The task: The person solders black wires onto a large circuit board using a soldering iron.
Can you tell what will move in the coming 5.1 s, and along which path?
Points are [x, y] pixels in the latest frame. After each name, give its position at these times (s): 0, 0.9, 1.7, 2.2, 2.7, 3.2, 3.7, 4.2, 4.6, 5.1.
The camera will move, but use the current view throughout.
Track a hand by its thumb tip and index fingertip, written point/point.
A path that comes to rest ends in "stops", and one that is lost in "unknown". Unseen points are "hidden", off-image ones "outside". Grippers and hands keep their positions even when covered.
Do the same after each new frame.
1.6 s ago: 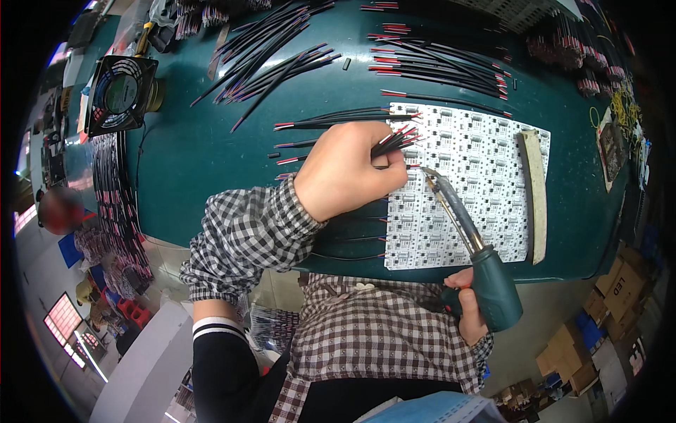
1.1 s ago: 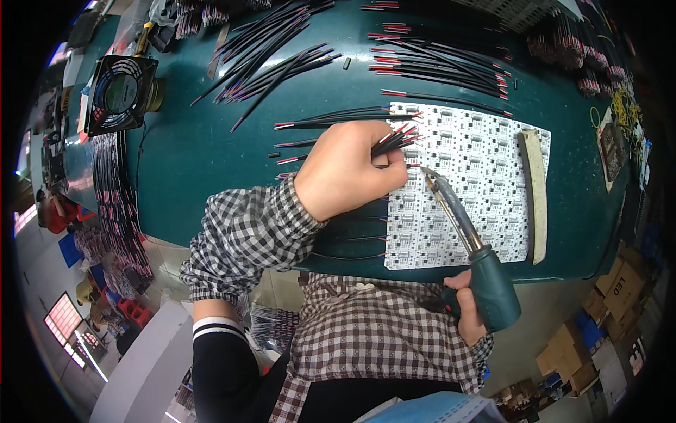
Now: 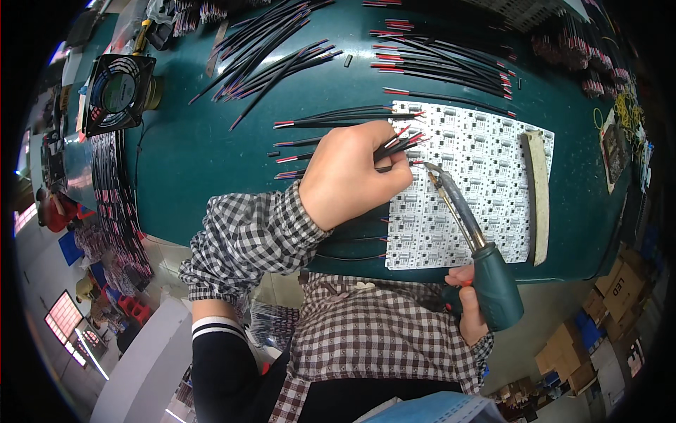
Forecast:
green-handled soldering iron: [484, 254] [493, 252] [488, 250] [493, 251] [488, 249] [483, 251] [496, 253] [503, 260] [504, 260] [492, 265]
bunch of black wires: [393, 147] [397, 160] [401, 153] [400, 154] [401, 154] [401, 152] [397, 151] [394, 170] [384, 157] [393, 158]
left hand: [400, 162]/[383, 158] [401, 168]/[388, 162] [407, 164]/[392, 155] [407, 165]/[390, 155] [409, 163]/[390, 159] [409, 163]/[392, 156] [406, 160]/[394, 149] [396, 179]/[405, 159] [401, 176]/[397, 164] [400, 176]/[391, 167]
right hand: [449, 291]/[468, 260] [474, 286]/[469, 265] [468, 285]/[464, 268] [472, 288]/[467, 265] [467, 284]/[463, 272] [446, 289]/[469, 255] [465, 292]/[478, 257] [481, 296]/[479, 258] [480, 295]/[482, 258] [459, 299]/[473, 264]

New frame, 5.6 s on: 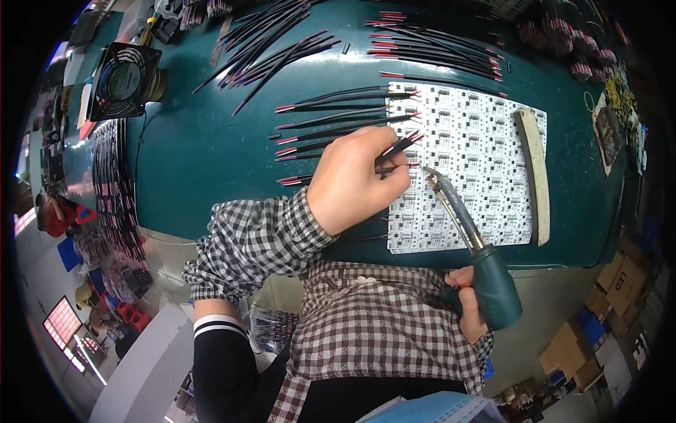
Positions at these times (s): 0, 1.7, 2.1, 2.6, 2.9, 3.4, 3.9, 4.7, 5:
green-handled soldering iron: [483, 254] [481, 252] [481, 253] [488, 253] [486, 252] [483, 252] [480, 253] [502, 250] [506, 255]
bunch of black wires: [393, 150] [396, 154] [397, 154] [396, 166] [395, 166] [397, 161] [398, 159] [325, 231] [401, 188]
left hand: [398, 169]/[388, 154] [399, 170]/[390, 161] [401, 169]/[389, 160] [403, 170]/[388, 167] [402, 169]/[381, 171] [401, 170]/[384, 167] [402, 169]/[388, 166] [336, 207]/[341, 168] [393, 194]/[397, 178]
right hand: [450, 292]/[466, 263] [447, 289]/[466, 258] [448, 290]/[465, 261] [453, 293]/[472, 258] [452, 289]/[472, 252] [447, 289]/[464, 261] [445, 293]/[465, 262] [479, 287]/[472, 263] [482, 293]/[476, 264]

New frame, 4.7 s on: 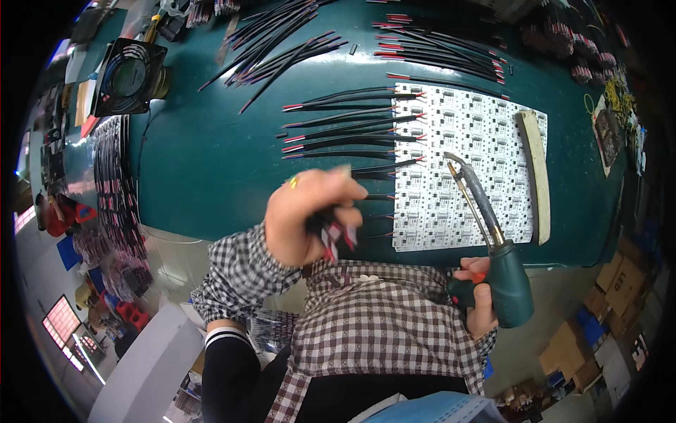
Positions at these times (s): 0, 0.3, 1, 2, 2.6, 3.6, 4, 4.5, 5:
green-handled soldering iron: [502, 251] [506, 255] [498, 259] [479, 265] [478, 264] [480, 263] [479, 262] [483, 263] [489, 260]
bunch of black wires: [330, 229] [404, 189] [389, 161] [393, 160] [393, 160] [397, 168] [397, 169] [397, 168] [404, 170]
left hand: [341, 206]/[347, 168] [395, 194]/[400, 179] [395, 185]/[386, 176] [398, 180]/[386, 174] [397, 180]/[385, 173] [399, 181]/[382, 178] [399, 181]/[382, 179] [399, 180]/[382, 179] [400, 181]/[390, 174]
right hand: [479, 286]/[472, 263] [482, 293]/[476, 265] [478, 295]/[476, 261] [447, 299]/[457, 281] [445, 297]/[456, 279] [449, 297]/[461, 273] [446, 295]/[459, 272] [445, 297]/[458, 273] [456, 295]/[473, 260]

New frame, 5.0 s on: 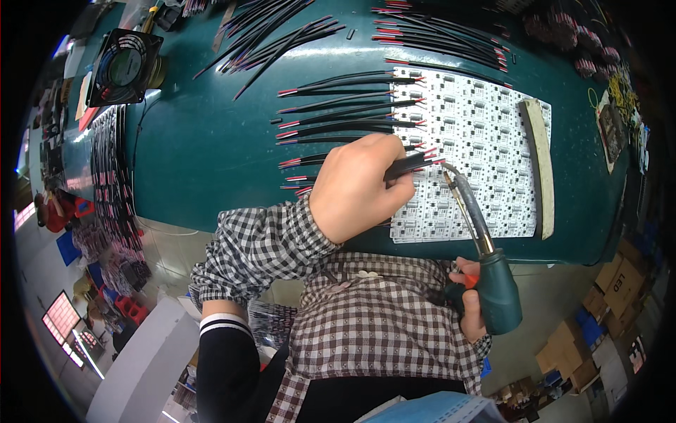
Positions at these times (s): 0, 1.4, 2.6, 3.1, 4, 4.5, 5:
green-handled soldering iron: [492, 259] [480, 256] [502, 262] [498, 266] [477, 267] stops
bunch of black wires: [406, 165] [402, 169] [387, 175] [392, 172] [394, 161] stops
left hand: [401, 176]/[390, 168] [404, 175]/[391, 170] [391, 189]/[387, 179] [400, 186]/[391, 175] stops
right hand: [458, 294]/[476, 258] [442, 291]/[456, 268] [476, 294]/[482, 260] [465, 299]/[483, 261] [444, 298]/[456, 282] stops

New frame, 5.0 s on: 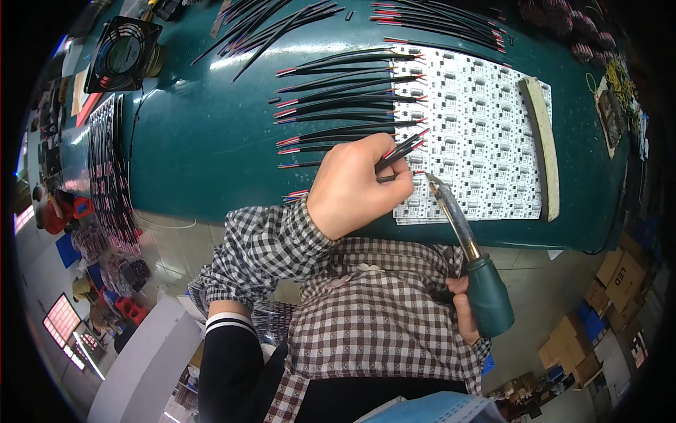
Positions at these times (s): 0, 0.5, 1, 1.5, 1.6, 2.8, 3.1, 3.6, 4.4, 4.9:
green-handled soldering iron: [478, 263] [487, 264] [484, 263] [482, 263] [480, 263] [485, 262] [483, 262] [481, 261] [501, 263] [495, 266]
bunch of black wires: [395, 153] [396, 158] [397, 158] [397, 159] [397, 159] [405, 173] [405, 173] [397, 161] [381, 135] [388, 181]
right hand: [445, 296]/[456, 279] [451, 302]/[465, 273] [451, 294]/[459, 275] [450, 294]/[462, 275] [444, 296]/[456, 278] [450, 294]/[464, 271] [447, 294]/[456, 277] [445, 293]/[455, 277] [479, 297]/[476, 267] [470, 300]/[475, 267]

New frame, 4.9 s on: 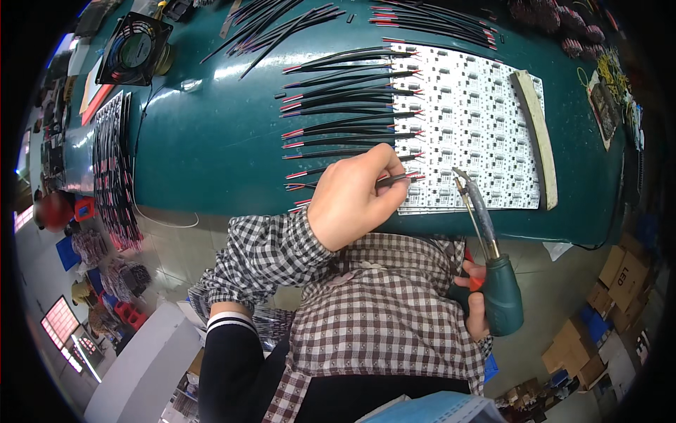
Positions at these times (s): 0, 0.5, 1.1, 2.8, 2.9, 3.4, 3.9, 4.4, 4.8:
green-handled soldering iron: [496, 263] [486, 268] [481, 269] [481, 268] [481, 268] [485, 268] [487, 267] [483, 267] [480, 265]
bunch of black wires: [389, 181] [389, 180] hidden [394, 185] [394, 186] [393, 186] [397, 192] stops
right hand: [472, 297]/[476, 265] [454, 303]/[464, 276] [448, 302]/[460, 281] [451, 300]/[461, 282] [449, 300]/[459, 282] [450, 301]/[462, 280] [456, 301]/[467, 276] [450, 299]/[461, 276] [448, 298]/[458, 281]

